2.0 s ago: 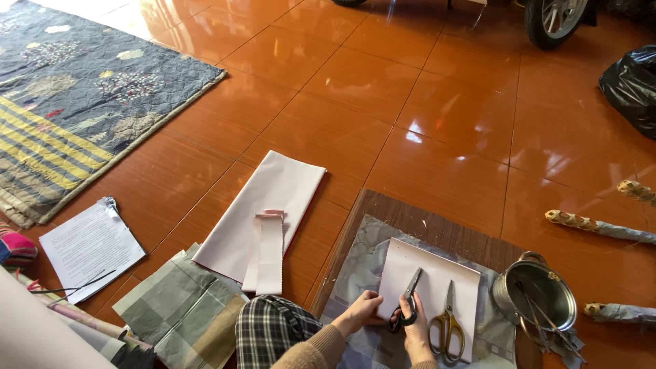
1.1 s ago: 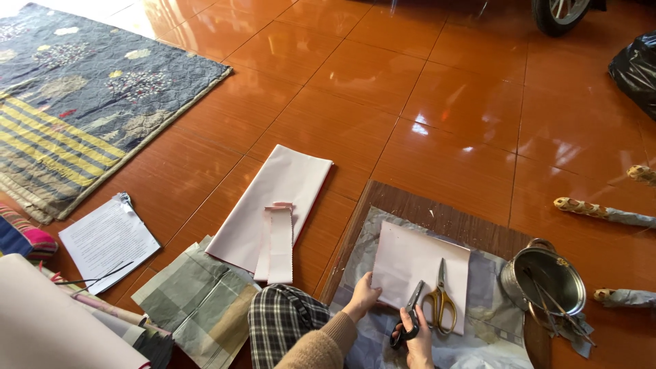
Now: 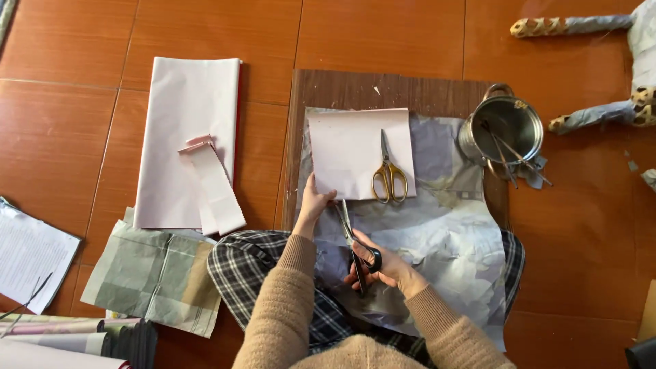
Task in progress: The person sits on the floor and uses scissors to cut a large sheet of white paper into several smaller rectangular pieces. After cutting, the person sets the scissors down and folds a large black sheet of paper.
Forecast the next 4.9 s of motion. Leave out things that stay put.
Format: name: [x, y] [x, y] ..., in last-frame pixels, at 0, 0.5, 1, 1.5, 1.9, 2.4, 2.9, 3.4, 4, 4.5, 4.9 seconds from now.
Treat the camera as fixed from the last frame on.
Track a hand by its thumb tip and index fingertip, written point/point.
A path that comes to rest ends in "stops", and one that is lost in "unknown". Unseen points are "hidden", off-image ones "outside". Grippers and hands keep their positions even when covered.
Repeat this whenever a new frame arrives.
black-handled pinking shears: [356, 249] [350, 232] [344, 222] [342, 217] [342, 204] [340, 193] [341, 180] [340, 165] [337, 157] [346, 199] [368, 224]
zigzag-edged white paper strip: hidden hidden hidden hidden hidden hidden hidden hidden [322, 161] [228, 178] [205, 189]
left hand: [336, 189]/[318, 169] [329, 188]/[308, 167] [332, 189]/[308, 166] [328, 187]/[304, 166] [327, 184]/[309, 157] [325, 182]/[309, 155] [326, 182]/[309, 153] [327, 179]/[310, 152] [326, 178]/[309, 153] [236, 187]/[214, 163] [217, 202]/[194, 184]
right hand: [353, 242]/[353, 231] [343, 228]/[349, 216] [332, 224]/[342, 208] [329, 215]/[338, 200] [327, 206]/[339, 190] [325, 194]/[339, 179] [327, 180]/[341, 164] [325, 165]/[340, 150] [325, 162]/[340, 140] [336, 206]/[345, 182] [358, 228]/[367, 208]

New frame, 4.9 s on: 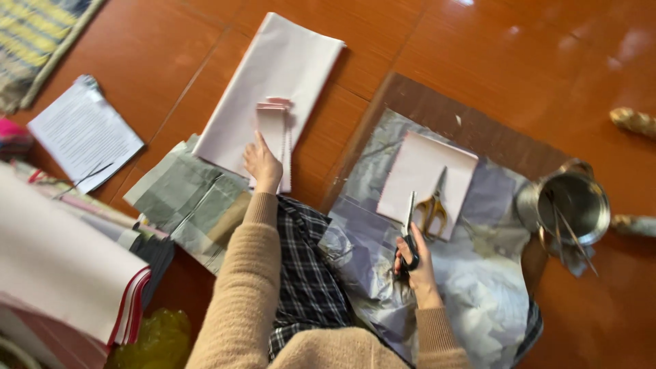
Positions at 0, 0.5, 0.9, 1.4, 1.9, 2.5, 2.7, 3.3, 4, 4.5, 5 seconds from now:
black-handled pinking shears: [407, 238] [406, 240] [407, 238] [404, 239] [398, 236] [394, 243] [401, 239] [393, 266] [384, 235] [385, 224] [388, 210]
small folded white paper sheet: [427, 184] [432, 187] [444, 189] [437, 186] [415, 179] [407, 177] [408, 174] [407, 170] [408, 169] [410, 174] [406, 176]
left hand: [272, 160]/[260, 135] [380, 198]/[376, 196] [395, 195]/[381, 188] [396, 199]/[399, 196] [382, 196]/[381, 185] [376, 207]/[370, 183] [374, 205]/[369, 183] [376, 201]/[369, 181] [376, 197]/[369, 177] [379, 201]/[374, 181] [381, 204]/[376, 186]
right hand: [398, 238]/[411, 223] [396, 238]/[409, 225] [397, 234]/[409, 224] [397, 233]/[408, 222] [390, 233]/[402, 218] [381, 244]/[396, 225] [384, 241]/[402, 224] [392, 259]/[394, 245] [377, 233]/[386, 221] [378, 218]/[388, 209] [380, 203]/[391, 194]

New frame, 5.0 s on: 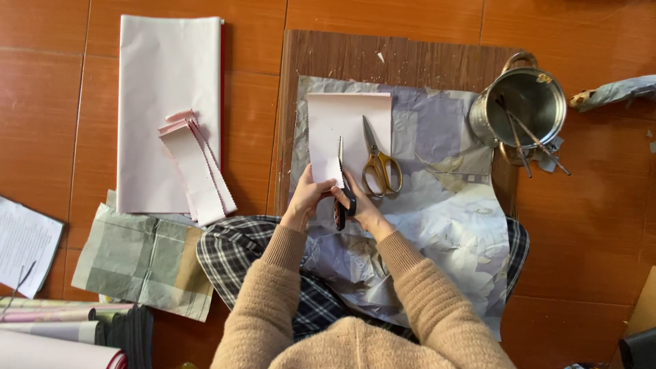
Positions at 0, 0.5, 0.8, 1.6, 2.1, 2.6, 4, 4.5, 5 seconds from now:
black-handled pinking shears: [342, 186] [344, 169] [339, 171] [343, 142] [345, 131] [344, 142] [365, 183] stops
zigzag-edged white paper strip: hidden hidden hidden hidden [327, 145] [324, 147] [186, 167] stops
left hand: [337, 179]/[325, 161] [333, 173]/[314, 142] [334, 176]/[319, 145] [333, 172]/[318, 138] [336, 177]/[324, 141] [329, 174]/[316, 138] [261, 153]/[262, 136] [320, 169]/[313, 164] [328, 175]/[327, 167]
right hand: [329, 184]/[341, 166] [332, 172]/[344, 158] [321, 173]/[340, 152] [330, 144]/[346, 131] [330, 136]/[344, 123] [330, 144]/[346, 122] [353, 195]/[362, 167] stops

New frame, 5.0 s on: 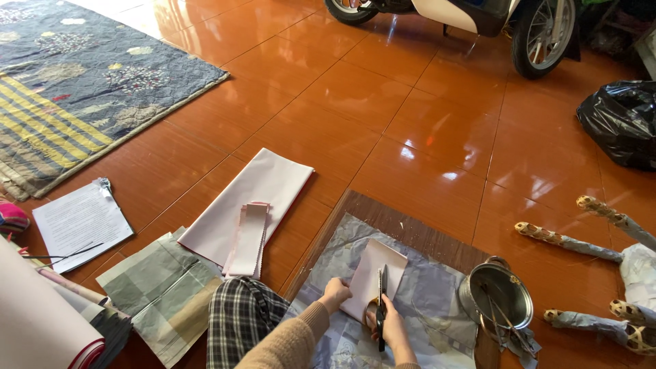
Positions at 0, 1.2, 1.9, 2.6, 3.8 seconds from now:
black-handled pinking shears: [381, 307] [388, 306] [359, 332] [347, 321] [348, 311]
small folded white paper sheet: [373, 281] [375, 266] [349, 264] [353, 260] [356, 267]
left hand: [350, 297]/[352, 291] [357, 298]/[367, 301] [340, 288]/[327, 265] [344, 286]/[328, 264] [348, 289]/[336, 264]
right hand: [368, 313]/[380, 294] [388, 321]/[393, 296] [361, 330]/[366, 324] [339, 316]/[350, 309] [333, 300]/[346, 295]

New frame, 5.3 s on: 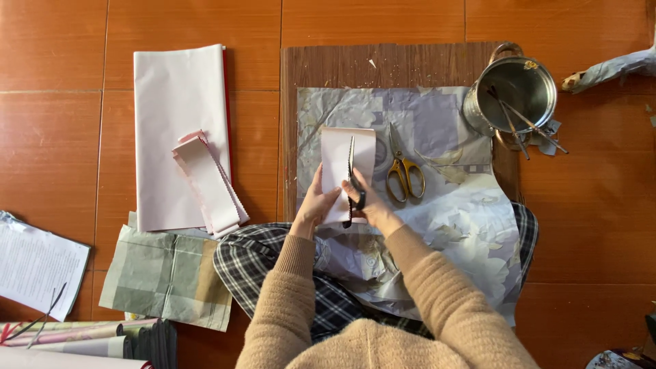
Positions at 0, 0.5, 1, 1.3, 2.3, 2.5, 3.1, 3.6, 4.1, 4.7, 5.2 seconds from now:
black-handled pinking shears: [352, 184] [354, 173] [353, 163] [352, 168] [540, 257] hidden hidden hidden hidden hidden hidden
small folded white paper sheet: [347, 172] [347, 172] [351, 174] [358, 178] [360, 175] [363, 171] [358, 164] [227, 133] [209, 170] hidden hidden
bunch of white and red paper strips: [209, 183] [209, 183] [209, 183] [209, 183] [209, 183] [209, 183] [209, 183] [209, 183] [209, 183] [202, 178] [196, 171]
left hand: [343, 186]/[324, 158] [346, 188]/[326, 157] [345, 189]/[327, 160] [344, 190]/[327, 159] [357, 190]/[341, 168] [352, 190]/[343, 180] [359, 187]/[343, 181] [242, 170]/[221, 145] [218, 185]/[189, 196] [225, 190]/[191, 204] [204, 196]/[199, 185]
right hand: [344, 180]/[356, 170] [338, 168]/[352, 157] [335, 159]/[353, 146] [335, 170]/[355, 149] [543, 236]/[544, 223] [472, 185]/[468, 173] [362, 192]/[369, 196] [361, 189]/[361, 189] [357, 188]/[357, 187] [353, 195]/[355, 194] [355, 195]/[357, 194]

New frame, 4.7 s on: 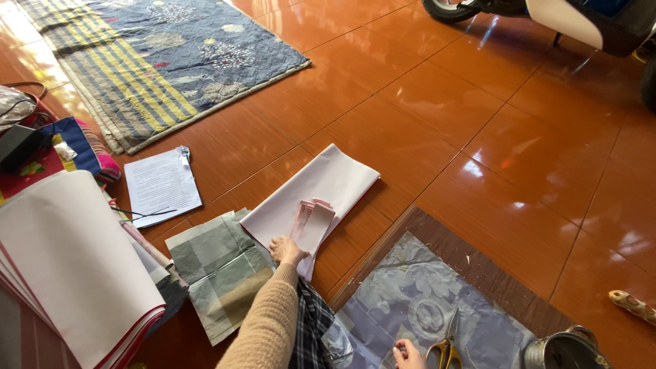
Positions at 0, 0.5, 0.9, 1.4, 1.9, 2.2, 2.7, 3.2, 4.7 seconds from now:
bunch of white and red paper strips: [309, 234] [314, 227] [333, 231] [410, 255] [447, 356] outside outside outside outside
left hand: [311, 253]/[282, 242] [301, 245]/[304, 236] [310, 256]/[316, 245] [398, 268]/[400, 258] [437, 357]/[433, 346] [441, 351]/[447, 361] outside outside unknown
right hand: [394, 347]/[395, 348] [395, 349]/[396, 350] [396, 349]/[397, 352] [419, 302]/[401, 298] outside/[449, 363] outside outside outside outside

